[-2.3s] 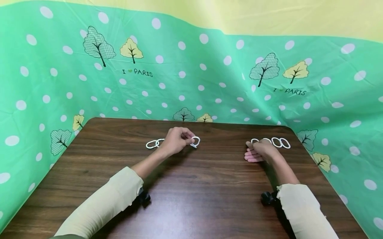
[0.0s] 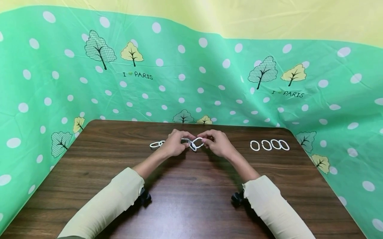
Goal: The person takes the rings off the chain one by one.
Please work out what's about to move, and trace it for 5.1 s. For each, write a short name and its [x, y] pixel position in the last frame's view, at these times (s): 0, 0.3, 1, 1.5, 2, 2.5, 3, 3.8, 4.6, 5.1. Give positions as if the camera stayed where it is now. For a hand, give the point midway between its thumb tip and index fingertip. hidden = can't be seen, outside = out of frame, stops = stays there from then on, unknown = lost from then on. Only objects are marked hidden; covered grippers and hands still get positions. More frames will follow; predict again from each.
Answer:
white oval plastic ring: [197, 142] [199, 143] [200, 143] [197, 145] [196, 144] [197, 144] [201, 142] [217, 143] [238, 146] [242, 146]
right hand: [206, 139] [209, 141] [208, 148] [206, 151] [205, 151] [205, 151] [210, 149] [227, 146] [245, 150] [251, 151]

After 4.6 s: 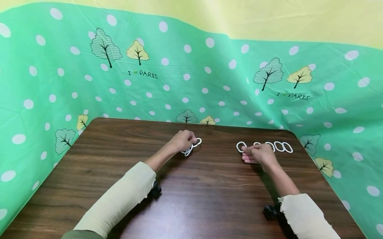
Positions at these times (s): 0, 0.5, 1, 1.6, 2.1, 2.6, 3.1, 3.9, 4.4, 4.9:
right hand: [248, 151] [255, 153] [254, 152] [237, 149] [219, 145] [207, 138] [207, 135] [209, 137] [208, 140] [207, 142]

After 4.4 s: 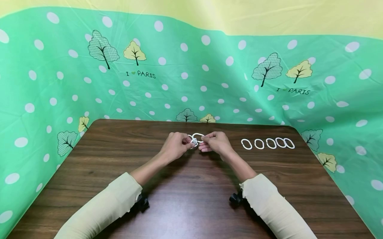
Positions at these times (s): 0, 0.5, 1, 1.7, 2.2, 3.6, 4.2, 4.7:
white oval plastic ring: [199, 138] [197, 139] [199, 139] [200, 138] [202, 135] [214, 141] [217, 141] [225, 142]
right hand: [208, 139] [207, 140] [209, 140] [210, 139] [212, 136] [224, 141] [227, 143] [233, 145]

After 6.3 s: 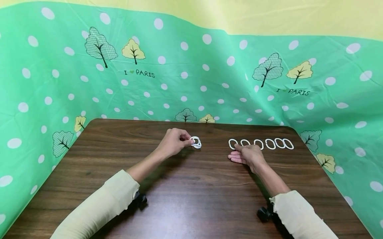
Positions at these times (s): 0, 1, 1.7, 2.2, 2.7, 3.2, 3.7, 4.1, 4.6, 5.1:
white plastic ring chain: [196, 142] [198, 142] [197, 144] [197, 146] [196, 144] [196, 148] [197, 149] [199, 149] [196, 152] [196, 153]
white oval plastic ring: hidden hidden hidden [197, 137] [198, 137] [200, 137] [201, 136] [203, 130] [214, 129] [220, 134]
right hand: [241, 147] [209, 137] [202, 138] [205, 136] [207, 137] [210, 136] [209, 134] [213, 127] [224, 125] [229, 130]

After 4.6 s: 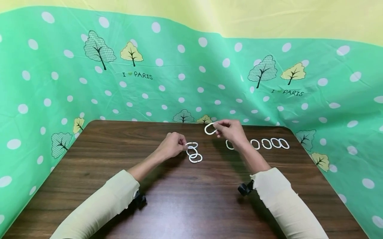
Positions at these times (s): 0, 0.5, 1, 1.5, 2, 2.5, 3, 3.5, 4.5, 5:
white oval plastic ring: [211, 129] [217, 134] [216, 141] [216, 145] stops
left hand: [192, 149] [193, 148] [193, 144] [195, 143] [196, 141] [196, 139] [196, 139] [195, 142] [198, 146] [196, 145]
right hand: [221, 125] [226, 131] [224, 137] [224, 139] [217, 141] [206, 143] [204, 141] [204, 140] [204, 139] [209, 138]

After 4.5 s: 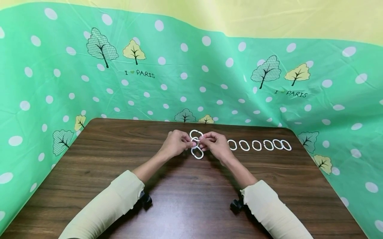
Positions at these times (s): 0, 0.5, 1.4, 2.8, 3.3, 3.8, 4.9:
white plastic ring chain: [196, 147] [194, 147] [194, 148] [187, 146] [191, 147] [190, 147] [194, 144]
white oval plastic ring: [196, 135] [202, 139] [202, 141] [208, 143] [201, 145] stops
left hand: [199, 146] [198, 145] [198, 147] [190, 145] [195, 145] stops
right hand: [206, 139] [211, 138] [212, 139] [217, 138] [208, 141] [207, 142] [199, 138]

